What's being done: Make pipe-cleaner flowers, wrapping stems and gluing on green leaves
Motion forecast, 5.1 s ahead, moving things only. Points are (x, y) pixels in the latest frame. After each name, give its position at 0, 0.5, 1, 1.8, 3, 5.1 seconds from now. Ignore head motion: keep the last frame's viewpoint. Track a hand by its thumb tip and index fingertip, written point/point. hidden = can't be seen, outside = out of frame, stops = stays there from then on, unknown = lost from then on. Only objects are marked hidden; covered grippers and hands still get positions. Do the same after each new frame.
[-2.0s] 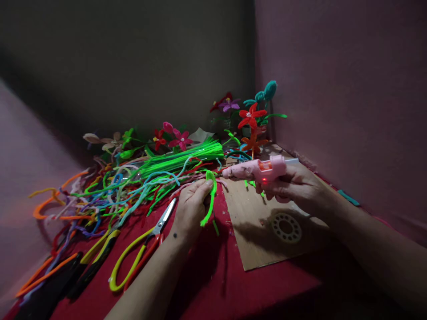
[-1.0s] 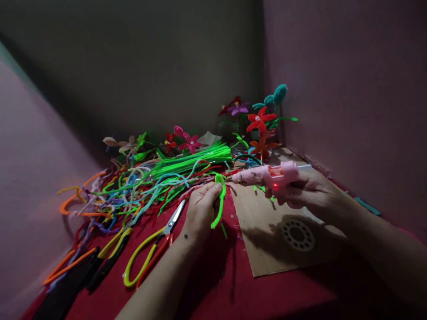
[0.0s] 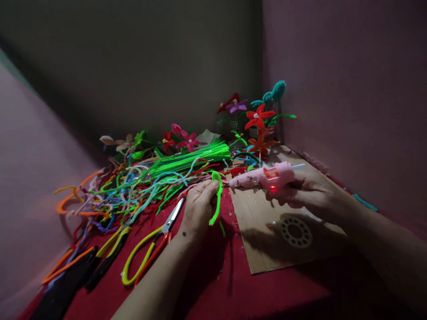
right hand: (270, 193)/(266, 197) (271, 191)/(265, 197) (271, 194)/(270, 203) (273, 194)/(275, 204) (273, 191)/(250, 184) (272, 190)/(247, 177)

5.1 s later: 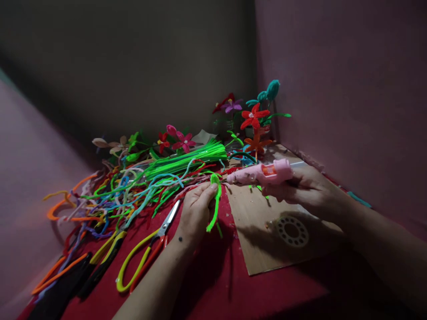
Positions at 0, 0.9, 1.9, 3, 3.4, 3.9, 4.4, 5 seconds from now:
pink hot glue gun: hidden hidden (261, 179) hidden (262, 180) (271, 164) (295, 169) (301, 178)
left hand: (219, 185)/(212, 200) (219, 186)/(212, 201) (216, 185)/(211, 199) (216, 184)/(211, 198) (216, 184)/(212, 198) (216, 184)/(211, 196) (217, 183)/(217, 192) (216, 183)/(213, 195)
right hand: (266, 190)/(241, 178) (268, 189)/(244, 178) (266, 191)/(242, 181) (267, 195)/(241, 186) (270, 194)/(251, 193) (278, 178)/(263, 175) (309, 178)/(296, 159) (313, 179)/(298, 170)

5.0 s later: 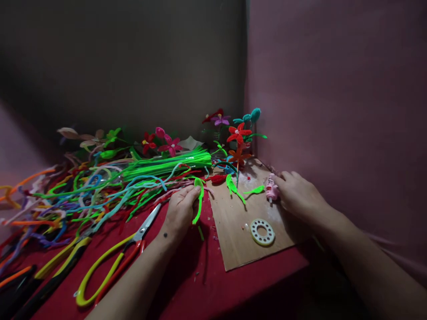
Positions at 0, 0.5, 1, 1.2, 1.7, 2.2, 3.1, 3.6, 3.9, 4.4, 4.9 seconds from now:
pink hot glue gun: (272, 188) (280, 193) stops
green pipe-cleaner leaf: (200, 189) (199, 189) (201, 189) (202, 189) (205, 191) (209, 193) (211, 196) stops
green pipe-cleaner leaf: (258, 190) (244, 189) (233, 188) (238, 182) (227, 189) (223, 191) (220, 194) stops
left hand: (204, 188)/(199, 200) (202, 188)/(196, 201) (204, 188)/(198, 203) (205, 188)/(200, 202) (210, 189)/(208, 201) (212, 193)/(208, 206) (213, 199)/(206, 212) (213, 199)/(206, 212) (214, 199)/(207, 211) stops

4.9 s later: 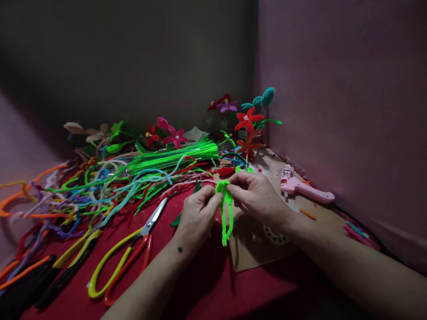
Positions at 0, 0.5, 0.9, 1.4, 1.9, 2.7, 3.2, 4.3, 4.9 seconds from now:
green pipe-cleaner leaf: (221, 190) (220, 190) (219, 189) (217, 188) (220, 188) (222, 188) (223, 203) (221, 197) (221, 191)
left hand: (223, 195)/(217, 207) (223, 195)/(219, 206) (223, 193)/(221, 204) (217, 191)/(215, 204) (219, 193)/(214, 207) (227, 193)/(222, 195) (222, 196)/(226, 196) (215, 193)/(217, 195) (213, 191)/(216, 196)
right hand: (228, 188)/(228, 192) (227, 188)/(225, 190) (223, 187)/(220, 190) (218, 199)/(224, 208) (220, 203)/(225, 207) (227, 205)/(227, 207) (229, 215)/(231, 219) (222, 207)/(226, 218) (228, 198)/(229, 211)

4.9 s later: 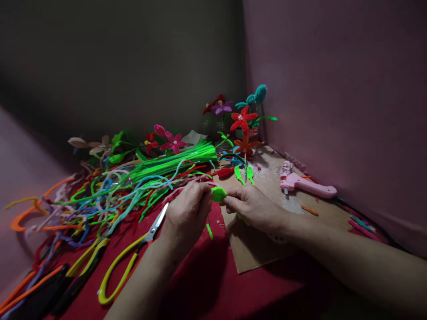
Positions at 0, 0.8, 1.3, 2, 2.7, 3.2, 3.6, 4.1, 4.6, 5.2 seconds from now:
green pipe-cleaner leaf: (218, 194) (211, 191) (210, 188) (213, 189) (214, 189) (216, 190) (217, 186) (219, 192) (217, 186) (217, 188)
green pipe-cleaner leaf: (220, 193) (214, 190) (213, 187) (215, 188) (216, 187) (218, 188) stops
left hand: (209, 194)/(212, 199) (202, 191)/(204, 193) (202, 190)/(205, 193) (204, 192)/(207, 194) (205, 192)/(208, 196) (207, 194)/(213, 192) (208, 193)/(203, 181) (216, 194)/(219, 206) (214, 194)/(212, 190) (208, 196)/(212, 191)
right hand: (226, 199)/(228, 213) (218, 199)/(229, 208) (221, 192)/(221, 204) (221, 193)/(217, 201) (219, 192)/(215, 203) (221, 190)/(220, 201) (230, 181)/(227, 188) (231, 186)/(223, 183) (230, 183)/(226, 183) (227, 189)/(225, 200)

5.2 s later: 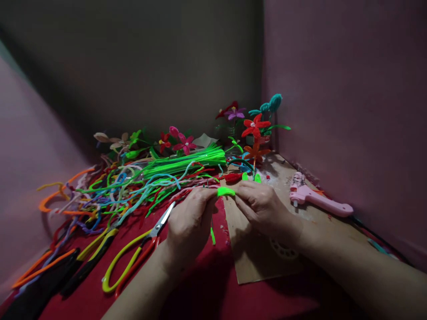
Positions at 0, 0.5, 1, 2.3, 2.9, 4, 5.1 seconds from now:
green pipe-cleaner leaf: (225, 192) (223, 199) (221, 200) (221, 191) (220, 192) (225, 197) (225, 200)
green pipe-cleaner leaf: (228, 190) (225, 197) (224, 197) (226, 188) (225, 190) (229, 196) (229, 199)
left hand: (215, 199)/(220, 195) (216, 198)/(217, 198) (215, 197)/(215, 202) (230, 199)/(231, 200) (229, 197)/(226, 211) (227, 200)/(231, 198) (225, 203)/(230, 202)
right hand: (234, 194)/(231, 205) (228, 202)/(227, 215) (230, 202)/(234, 212) (231, 199)/(235, 210) (230, 203)/(234, 216) (230, 200)/(233, 206) (230, 203)/(228, 206)

